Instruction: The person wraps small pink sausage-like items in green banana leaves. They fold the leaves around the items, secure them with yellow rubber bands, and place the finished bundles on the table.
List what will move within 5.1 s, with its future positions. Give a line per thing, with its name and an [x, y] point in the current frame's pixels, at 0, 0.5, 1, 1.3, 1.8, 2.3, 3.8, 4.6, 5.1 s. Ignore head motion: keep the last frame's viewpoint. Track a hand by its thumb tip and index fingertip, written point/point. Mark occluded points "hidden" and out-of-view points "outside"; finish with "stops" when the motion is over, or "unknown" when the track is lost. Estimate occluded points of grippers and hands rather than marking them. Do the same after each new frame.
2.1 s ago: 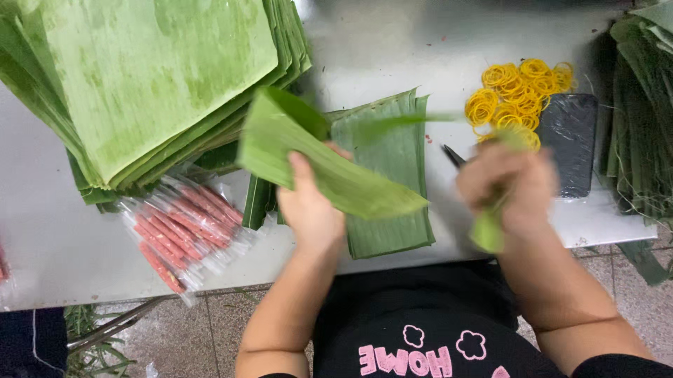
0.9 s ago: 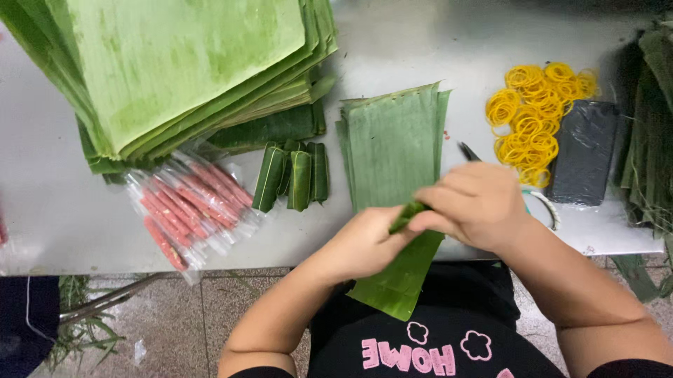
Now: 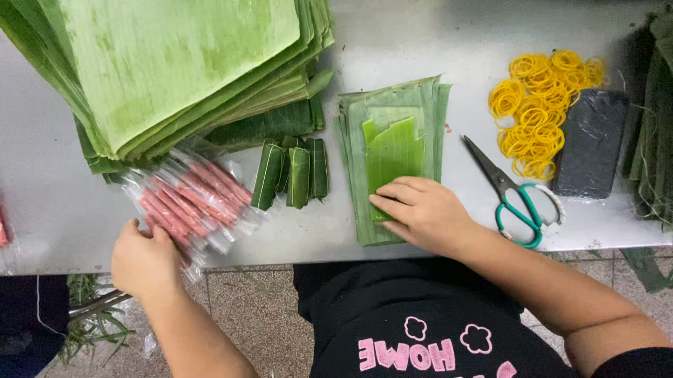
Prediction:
light green banana leaf strip: [392, 168] [396, 172] [392, 172] [392, 173] [394, 159] [391, 147] hidden hidden hidden
pink sausage in clear plastic: [166, 242] [339, 201] [393, 193] [399, 192] hidden hidden hidden hidden hidden
dark green banana leaf wrapper: [395, 163] [395, 163] [395, 163] [395, 163] [395, 163] [395, 163] [404, 183] [410, 163] [414, 138]
left hand: [157, 227]/[145, 232] [319, 208]/[315, 190] [373, 197]/[362, 203] [395, 226]/[393, 195] [387, 204]/[389, 184] [380, 180]/[377, 164] [386, 184]/[387, 173] [383, 176]/[382, 156] [385, 154]/[380, 124]
right hand: [387, 226]/[375, 201] [408, 208]/[391, 189] [414, 195]/[427, 194] [416, 226]/[408, 194] [409, 202]/[407, 181] [404, 180]/[399, 156] [403, 213]/[398, 187] [401, 176]/[397, 150] [400, 152]/[395, 120]

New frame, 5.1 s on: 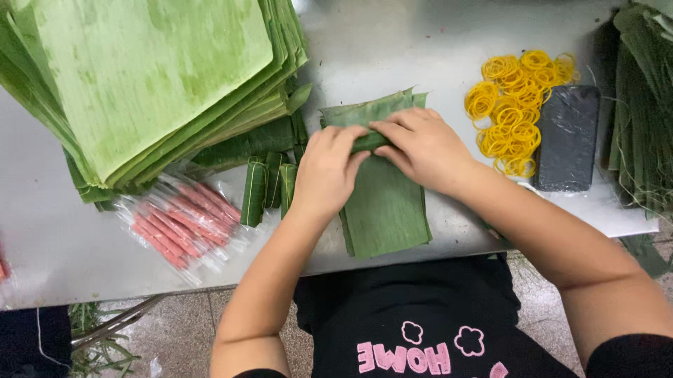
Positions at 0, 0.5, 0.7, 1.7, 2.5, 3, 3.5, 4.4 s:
dark green banana leaf wrapper: [370, 142] [365, 190] [365, 188] hidden [418, 223] [401, 214] [410, 216] [267, 188]
yellow rubber band: hidden hidden hidden hidden hidden [520, 135] [428, 184] [339, 216]
left hand: [366, 158]/[358, 129] [391, 195]/[381, 168] [387, 193]/[368, 169] [369, 238]/[410, 200] [410, 250]/[407, 187] [412, 251]/[383, 177] [413, 264]/[403, 171] [307, 209]/[304, 145]
right hand: [380, 155]/[372, 125] [389, 189]/[376, 149] [389, 228]/[365, 196] [387, 240]/[376, 222] [421, 194]/[411, 189] [505, 127]/[510, 130] [431, 189]/[433, 181] [395, 268]/[391, 253]

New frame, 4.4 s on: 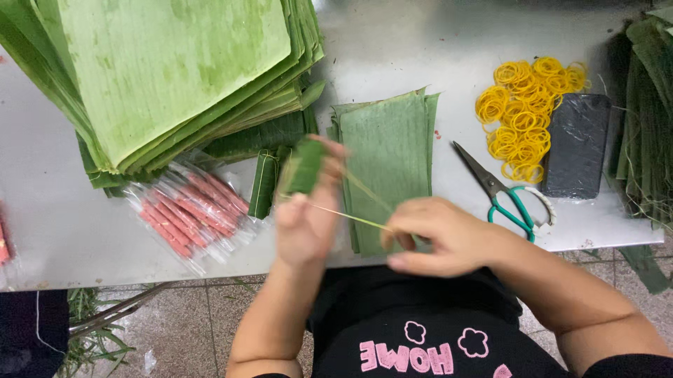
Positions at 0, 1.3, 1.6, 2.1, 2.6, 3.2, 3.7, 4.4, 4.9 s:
dark green banana leaf wrapper: [303, 170] [268, 171] stops
light green banana leaf strip: hidden hidden hidden [105, 75] [104, 66] [99, 69] [99, 297] [358, 202] [385, 228]
left hand: [323, 200]/[320, 138] [309, 225]/[286, 160] [167, 165]/[154, 133] [122, 88]/[69, 85] [100, 86]/[67, 67] [115, 81]/[95, 83] [102, 234]/[99, 218] [354, 183]/[360, 168] [373, 240]/[376, 221]
right hand: [405, 265]/[401, 250] [357, 152]/[343, 158] [274, 147]/[269, 135] [173, 130]/[144, 77] [166, 136]/[137, 79] [165, 135]/[146, 81] [177, 117]/[170, 88] [372, 214]/[365, 196] [394, 230]/[384, 212]

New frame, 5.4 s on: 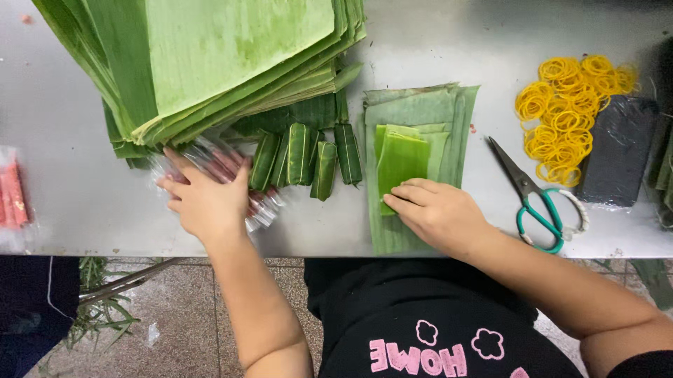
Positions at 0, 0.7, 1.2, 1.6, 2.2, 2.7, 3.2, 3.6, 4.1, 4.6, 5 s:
light green banana leaf strip: [404, 168] [406, 164] [406, 164] [406, 164] [406, 164] [406, 164] [406, 164] [409, 167] [411, 158] [406, 149] [422, 165]
bunch of plastic-wrapped pink sausages: [216, 178] [186, 193] [196, 208] stops
pink sausage in clear plastic: hidden [224, 190] [230, 193] [239, 203] [406, 194] [408, 194] [402, 199] [407, 195] hidden hidden hidden
dark green banana leaf wrapper: [415, 168] [415, 168] [415, 168] [415, 168] [415, 168] [415, 168] [415, 168] [415, 168] [415, 168] [415, 168] [436, 184]
left hand: [246, 164]/[159, 151] [229, 197]/[220, 196] [242, 197]/[229, 191] [243, 199]/[229, 200] [384, 182]/[392, 179] [388, 186]/[389, 183] [372, 202]/[373, 205] [401, 218]/[395, 196] [399, 198]/[402, 176] [406, 266]/[407, 238] [410, 264]/[420, 244]
right hand: [402, 214]/[390, 198] [410, 208]/[397, 191] [412, 211]/[397, 191] [407, 213]/[396, 192] [431, 218]/[411, 188] [422, 208]/[414, 183] [428, 200]/[431, 209] [417, 216]/[419, 197] [420, 200]/[418, 177] [434, 182]/[414, 153] [437, 201]/[426, 176]

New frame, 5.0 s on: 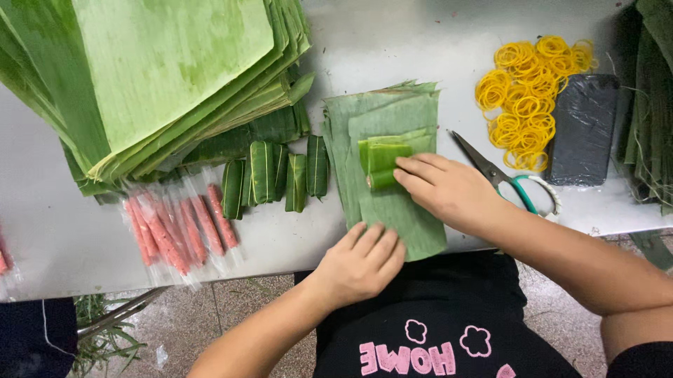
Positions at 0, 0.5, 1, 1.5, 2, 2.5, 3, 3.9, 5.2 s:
light green banana leaf strip: [387, 164] [385, 186] [388, 181] [390, 179] hidden hidden hidden hidden hidden
dark green banana leaf wrapper: [394, 184] [390, 179] [390, 189] [394, 186] [388, 165] [377, 148] [387, 180] [390, 213] [429, 241]
left hand: [391, 262]/[399, 241] [383, 248]/[397, 225] [386, 191]/[377, 187] [389, 198]/[391, 183] [384, 176]/[377, 162] [374, 162]/[367, 133] [400, 199]/[397, 156] [399, 249]/[391, 170] [427, 269]/[418, 202]
right hand: [413, 196]/[398, 173] [410, 221]/[394, 196] [405, 208]/[404, 184] [404, 200]/[400, 177] [400, 178]/[394, 157] [406, 165]/[388, 142] [401, 193]/[390, 141] [400, 250]/[375, 195] [428, 201]/[415, 202]

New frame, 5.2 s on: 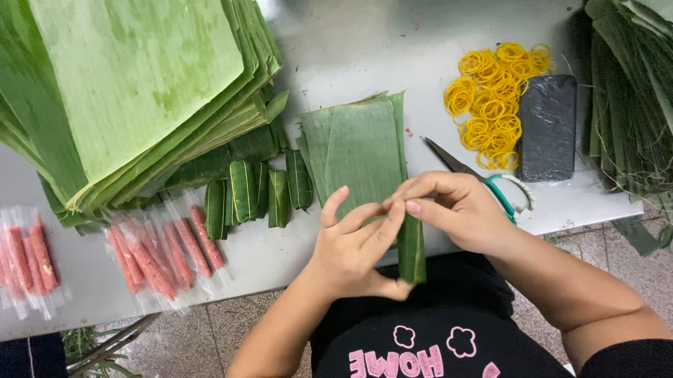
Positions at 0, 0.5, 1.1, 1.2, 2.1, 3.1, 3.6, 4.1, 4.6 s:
dark green banana leaf wrapper: [411, 244] [411, 229] [379, 205] [353, 191] [356, 193] [369, 219] [283, 198] [272, 186] [272, 186]
yellow rubber band: hidden [480, 110] [396, 189] [380, 187] [348, 199] [356, 226] hidden hidden hidden
light green banana leaf strip: hidden hidden hidden hidden hidden hidden hidden [107, 106] [63, 101]
left hand: [414, 271]/[400, 205] [420, 254]/[396, 196] [381, 253]/[371, 165] [339, 226]/[362, 161] [361, 234]/[347, 157] [391, 259]/[349, 176] [291, 235]/[268, 170] [102, 95]/[93, 77] [93, 100]/[91, 91]
right hand: [412, 205]/[400, 205] [472, 116]/[478, 109] [396, 188]/[396, 181] [388, 183]/[385, 190] [368, 239]/[374, 232] [381, 238]/[355, 200] [321, 179]/[315, 174] [182, 142]/[155, 86] [161, 137]/[152, 86]

